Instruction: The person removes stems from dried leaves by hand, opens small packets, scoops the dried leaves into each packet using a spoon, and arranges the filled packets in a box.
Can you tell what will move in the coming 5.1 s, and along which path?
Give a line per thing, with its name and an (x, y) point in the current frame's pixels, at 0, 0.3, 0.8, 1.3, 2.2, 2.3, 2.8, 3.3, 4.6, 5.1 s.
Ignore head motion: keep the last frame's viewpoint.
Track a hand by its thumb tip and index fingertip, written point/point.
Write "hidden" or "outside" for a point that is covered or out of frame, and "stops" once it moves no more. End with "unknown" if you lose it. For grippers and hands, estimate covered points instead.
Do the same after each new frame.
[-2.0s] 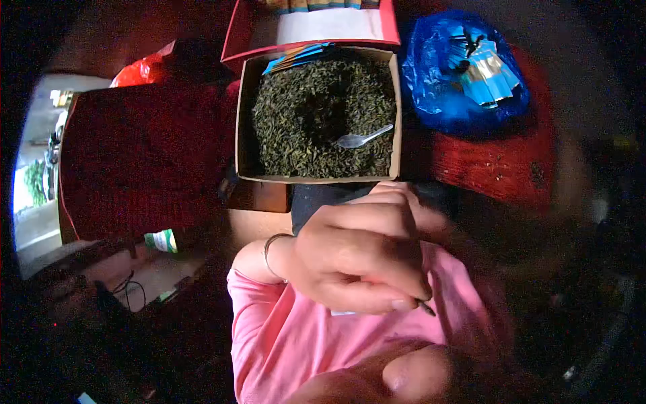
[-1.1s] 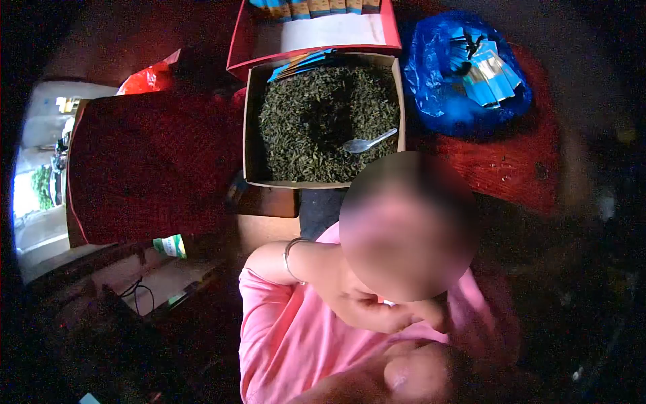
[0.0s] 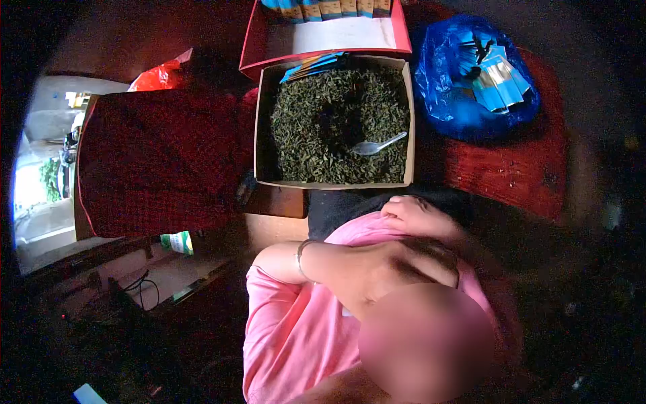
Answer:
left hand: (432, 318)/(441, 333) (430, 322)/(438, 333) (417, 319)/(435, 334) (408, 304)/(426, 321) (334, 160)/(337, 152) (333, 161)/(336, 153) (333, 161)/(335, 154) stops
right hand: (383, 221)/(383, 217) (382, 221)/(382, 216) (386, 223)/(385, 218) (386, 224)/(386, 220) (449, 344)/(410, 343) (455, 342)/(419, 342) (471, 332)/(438, 331) (464, 343)/(416, 338) (449, 337)/(420, 334) (471, 353)/(421, 343)

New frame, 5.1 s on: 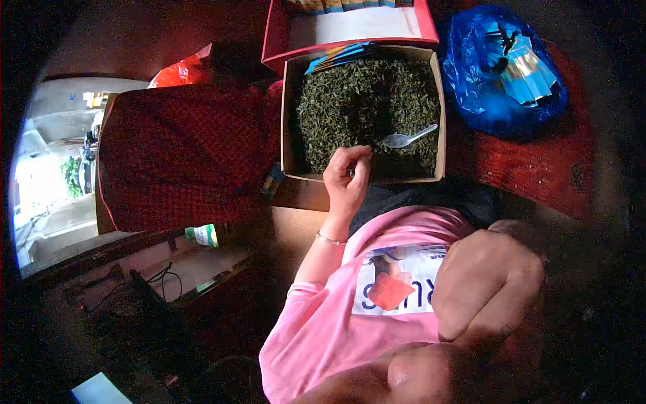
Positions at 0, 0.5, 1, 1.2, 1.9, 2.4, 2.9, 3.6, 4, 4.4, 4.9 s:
small dried leaf stem: hidden hidden (432, 167) (424, 178) (426, 177) (424, 174) stops
left hand: (362, 158)/(365, 151) (360, 157)/(365, 150) (396, 178)/(391, 163) (416, 193)/(414, 172) (418, 174)/(415, 174) (416, 174)/(416, 173) (413, 174)/(414, 172) (414, 174)/(409, 174) (414, 182)/(407, 173) (416, 188)/(414, 180) (415, 181)/(413, 176)
right hand: (507, 367)/(456, 353) (478, 349)/(453, 330) (436, 168)/(432, 165) (432, 175)/(427, 174) (433, 178)/(428, 180) (426, 183)/(431, 180) (424, 180)/(428, 171) (425, 177)/(420, 164) (421, 175)/(417, 171) (422, 178)/(416, 174) (424, 177)/(422, 177)

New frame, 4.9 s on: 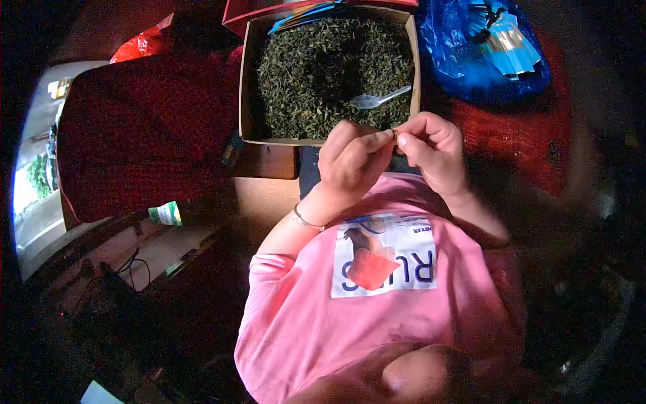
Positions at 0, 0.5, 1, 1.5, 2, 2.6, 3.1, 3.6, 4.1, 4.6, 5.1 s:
left hand: (388, 142)/(387, 136) (389, 141)/(387, 131) (387, 146)/(390, 128) (391, 147)/(390, 130) (390, 149)/(390, 133) (388, 152)/(389, 136) (387, 146)/(389, 146) (389, 151)/(385, 148) (388, 146)/(389, 145) (386, 142)/(384, 146) (406, 158)/(405, 148)
right hand: (399, 138)/(396, 138) (400, 135)/(397, 132) (398, 133)/(395, 133) (399, 137)/(399, 137) (397, 142)/(396, 139) (399, 142)/(399, 138) (401, 143)/(397, 135) (399, 144)/(397, 141) (404, 141)/(400, 138) (405, 138)/(392, 137) (435, 105)/(385, 105)

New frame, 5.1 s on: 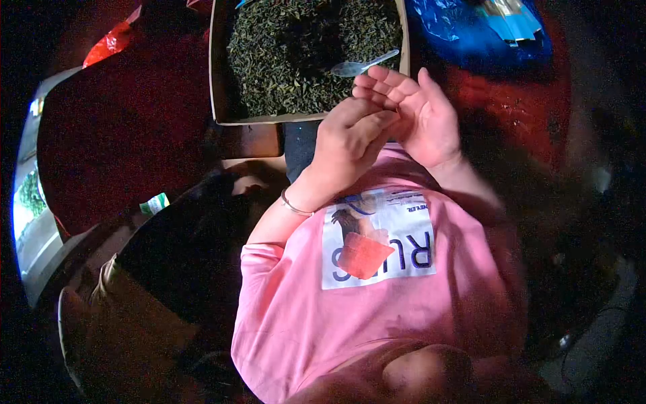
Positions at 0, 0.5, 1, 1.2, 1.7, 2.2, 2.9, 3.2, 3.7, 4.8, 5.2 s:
left hand: (395, 130)/(393, 118) (376, 126)/(376, 112) (373, 115)/(369, 110) (360, 106)/(362, 110) (359, 109)/(364, 113) (349, 109)/(356, 110) (351, 112)/(357, 117) stops
right hand: (427, 68)/(368, 71) (445, 64)/(376, 56) (445, 66)/(370, 63) (428, 69)/(369, 66) (377, 114)/(369, 103) (399, 251)/(400, 230) (431, 350)/(406, 333) (443, 344)/(419, 330) (421, 346)/(410, 323) (421, 368)/(393, 367) (440, 375)/(412, 371)

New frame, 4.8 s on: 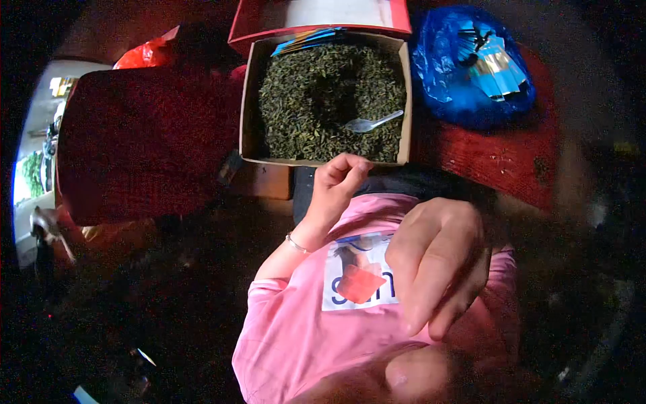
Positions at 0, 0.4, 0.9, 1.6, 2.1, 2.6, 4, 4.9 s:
small blue and gold packet: hidden hidden hidden hidden hidden hidden (331, 114) (361, 132)
left hand: (363, 165)/(368, 169) (363, 165)/(368, 168) (365, 167)/(369, 171) (368, 169)/(372, 173) (366, 163)/(371, 165) (293, 87)/(290, 80) (350, 137)/(351, 107) (359, 156)/(354, 109)
right hand: (434, 338)/(413, 333) (450, 347)/(427, 342) (457, 348)/(435, 342) (486, 307)/(468, 301) (505, 159)/(507, 153) (500, 149)/(501, 144) (350, 119)/(340, 84) (359, 151)/(364, 134)

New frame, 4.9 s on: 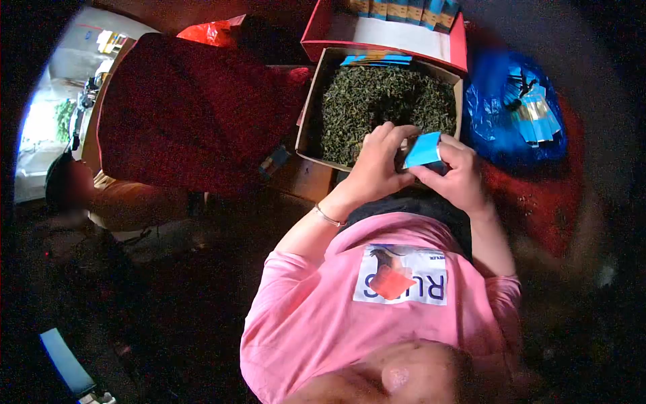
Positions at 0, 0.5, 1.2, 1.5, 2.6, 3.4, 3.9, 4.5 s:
clear plastic spoon: hidden hidden hidden hidden (408, 133) (408, 140) (430, 126) (418, 116)
small blue and gold packet: (420, 151) (417, 155) (408, 160) (408, 161) (377, 134) (379, 134) (387, 130) (384, 127)
left hand: (412, 173)/(417, 130) (411, 179)/(414, 138) (404, 181)/(406, 142) (400, 178)/(403, 138) (390, 152)/(370, 119) (390, 150)/(371, 117) (396, 146)/(381, 115) (394, 147)/(378, 113)
right hand: (416, 167)/(423, 153) (418, 173)/(423, 165) (413, 183)/(420, 171) (412, 184)/(412, 167) (425, 143)/(423, 131) (420, 138)/(416, 135) (442, 115)/(439, 119) (432, 128)/(433, 117)

